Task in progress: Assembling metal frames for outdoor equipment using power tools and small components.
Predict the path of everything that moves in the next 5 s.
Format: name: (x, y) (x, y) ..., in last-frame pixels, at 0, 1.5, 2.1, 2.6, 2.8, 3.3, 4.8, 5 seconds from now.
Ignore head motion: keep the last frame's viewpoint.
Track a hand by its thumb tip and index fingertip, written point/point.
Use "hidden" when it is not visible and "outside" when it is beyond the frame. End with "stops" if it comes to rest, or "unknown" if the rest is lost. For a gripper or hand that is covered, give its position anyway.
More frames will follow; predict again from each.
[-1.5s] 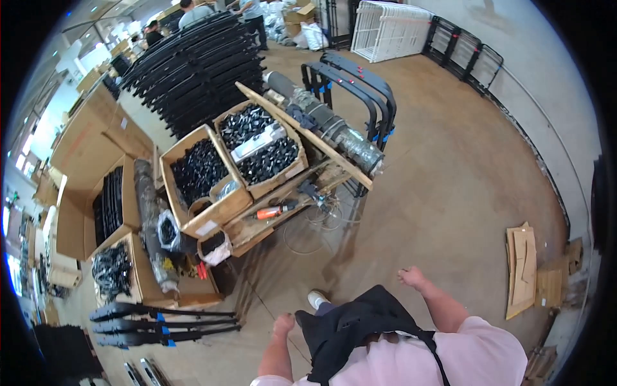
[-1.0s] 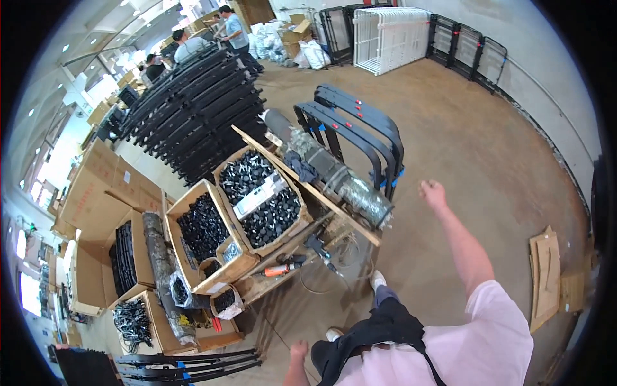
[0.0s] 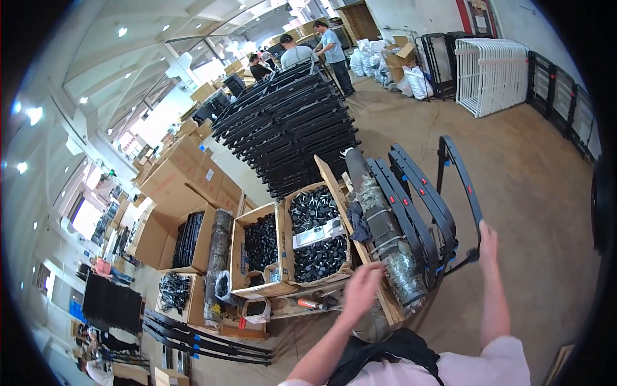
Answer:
black metal frame with blue clips: (458, 207) (467, 257) (435, 239) (282, 234) (269, 248) (274, 264) (281, 270) (271, 281)
black pneumatic drill: (345, 299) (345, 299) (345, 299) (345, 299) (345, 299) (345, 299) (412, 292) (391, 302)
left hand: (376, 275)/(378, 268) (476, 294)/(470, 296) (340, 311)/(341, 313) (213, 286)/(219, 289) (212, 293)/(217, 299) (210, 298)/(210, 299) (282, 304)/(279, 308) (279, 306)/(277, 310)
right hand: (482, 222)/(477, 232) (507, 259)/(499, 253) (512, 254)/(513, 235) (447, 261)/(436, 262) (362, 257)/(359, 257) (359, 269)/(358, 270) (342, 139)/(353, 135) (363, 246)/(375, 241)

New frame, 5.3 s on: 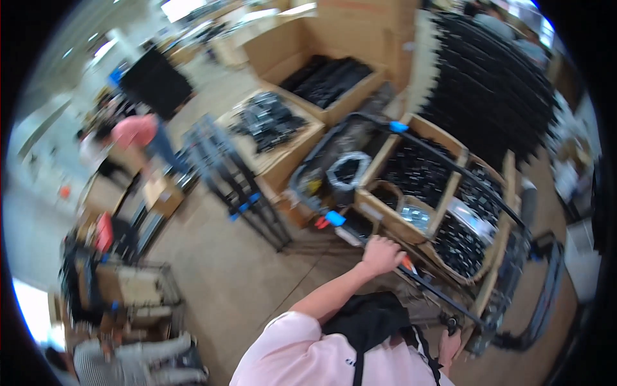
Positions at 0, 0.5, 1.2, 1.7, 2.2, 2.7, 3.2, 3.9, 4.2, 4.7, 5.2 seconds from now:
black metal frame with blue clips: (416, 217) (424, 216) (444, 231) stops
black pneumatic drill: (451, 325) (465, 369) (514, 329) (505, 338) (503, 337) (497, 341) (497, 342) (540, 268) (544, 222) (538, 217) (536, 217)
left hand: (403, 253)/(396, 253) (449, 269)/(451, 266) (529, 329)/(523, 328) (520, 337)/(516, 338) (517, 335)/(513, 337) (511, 339)/(507, 339) (512, 341)/(507, 341) (555, 262)/(549, 266) (558, 214)/(553, 220) (551, 208)/(547, 215) (547, 207)/(544, 214)
right hand: (448, 332)/(456, 328) (461, 370)/(455, 377) (511, 337)/(509, 341) (503, 344)/(503, 349) (502, 340)/(501, 344) (496, 342)/(496, 344) (491, 344)/(487, 347) (537, 269)/(532, 277) (544, 227)/(541, 233) (538, 223)/(536, 231) (536, 223)/(534, 232)

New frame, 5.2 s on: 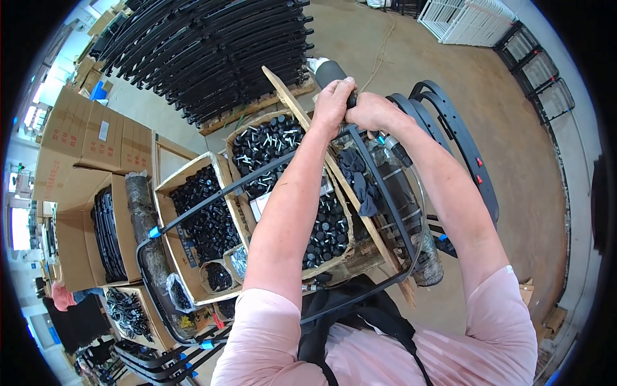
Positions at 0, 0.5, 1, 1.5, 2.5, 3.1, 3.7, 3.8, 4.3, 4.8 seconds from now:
black pneumatic drill: (352, 100) (354, 106) (312, 104) (202, 177) (207, 170) (214, 172) (198, 179) (205, 204) (282, 337) (280, 342)
left hand: (350, 79)/(356, 89) (350, 76)/(349, 82) (296, 78)/(306, 78) (189, 155)/(206, 161) (200, 151)/(212, 158) (205, 154)/(220, 155) (190, 160)/(202, 166) (196, 186)/(209, 189) (274, 332)/(279, 327) (272, 336)/(276, 331)
right hand: (354, 119)/(364, 127) (354, 119)/(356, 121) (314, 127)/(325, 129) (203, 194)/(220, 196) (208, 189)/(222, 195) (218, 193)/(224, 193) (206, 202)/(216, 197) (214, 228)/(229, 221) (293, 349)/(306, 336) (289, 353)/(302, 340)

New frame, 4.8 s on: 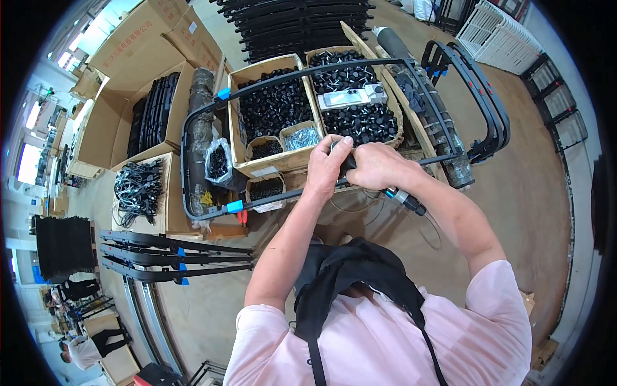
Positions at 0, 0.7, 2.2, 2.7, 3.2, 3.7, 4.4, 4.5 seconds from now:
black pneumatic drill: (348, 161) (348, 167) (279, 168) (241, 144) (241, 140) (240, 139) (242, 134) (242, 133)
left hand: (348, 139)/(349, 143) (350, 151)/(349, 153) (268, 149)/(284, 158) (235, 129)/(239, 143) (235, 125)/(237, 139) (234, 125)/(235, 138) (238, 121)/(233, 134) (237, 121)/(232, 133)
right hand: (356, 177)/(366, 174) (351, 183)/(363, 175) (286, 176)/(279, 151) (246, 152)/(240, 130) (246, 149)/(242, 128) (243, 148)/(242, 128) (244, 143)/(242, 120) (242, 143)/(240, 120)

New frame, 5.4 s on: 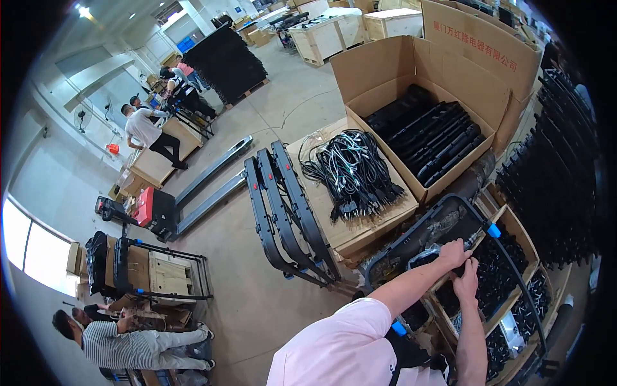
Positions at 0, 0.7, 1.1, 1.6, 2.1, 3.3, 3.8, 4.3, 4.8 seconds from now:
black pneumatic drill: (462, 262) (459, 269) (460, 273) (461, 272) (463, 270) (470, 268) (469, 271) (468, 272) (457, 291)
left hand: (471, 253)/(458, 247) (469, 259)/(456, 252) (470, 264)/(457, 257) (471, 263)/(458, 257) (472, 261)/(459, 254) (479, 261)/(470, 251) (479, 262)/(468, 254) (476, 264)/(466, 256) (469, 281)/(455, 272)
right hand: (453, 274)/(466, 258) (451, 283)/(466, 271) (452, 287)/(467, 277) (454, 287)/(470, 274) (456, 286)/(474, 271) (462, 283)/(474, 267) (458, 284)/(472, 270) (457, 286)/(470, 272) (447, 306)/(461, 292)

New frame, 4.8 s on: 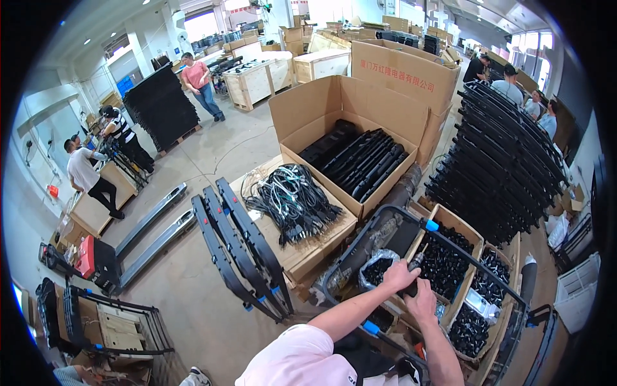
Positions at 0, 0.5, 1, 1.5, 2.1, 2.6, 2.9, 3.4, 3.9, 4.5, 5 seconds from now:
black pneumatic drill: (412, 282) (367, 345) (326, 373) (337, 355) (336, 349) (338, 346) (335, 349) (330, 353) (338, 359) (340, 354) (347, 352)
left hand: (420, 271)/(404, 268) (377, 338)/(364, 334) (335, 360)/(329, 364) (347, 342)/(339, 344) (346, 339)/(336, 338) (349, 336)/(338, 334) (347, 338)/(337, 336) (342, 343)/(332, 342) (351, 349)/(342, 348) (352, 343)/(341, 341) (359, 342)/(347, 339)
right hand: (407, 296)/(416, 281) (361, 363)/(374, 347) outside/(336, 370) (333, 368)/(348, 352) (331, 364)/(348, 347) (332, 362)/(344, 349) (329, 363)/(339, 353) (326, 369)/(336, 358) (333, 373)/(347, 362) (337, 369)/(354, 354) (343, 367)/(354, 354)

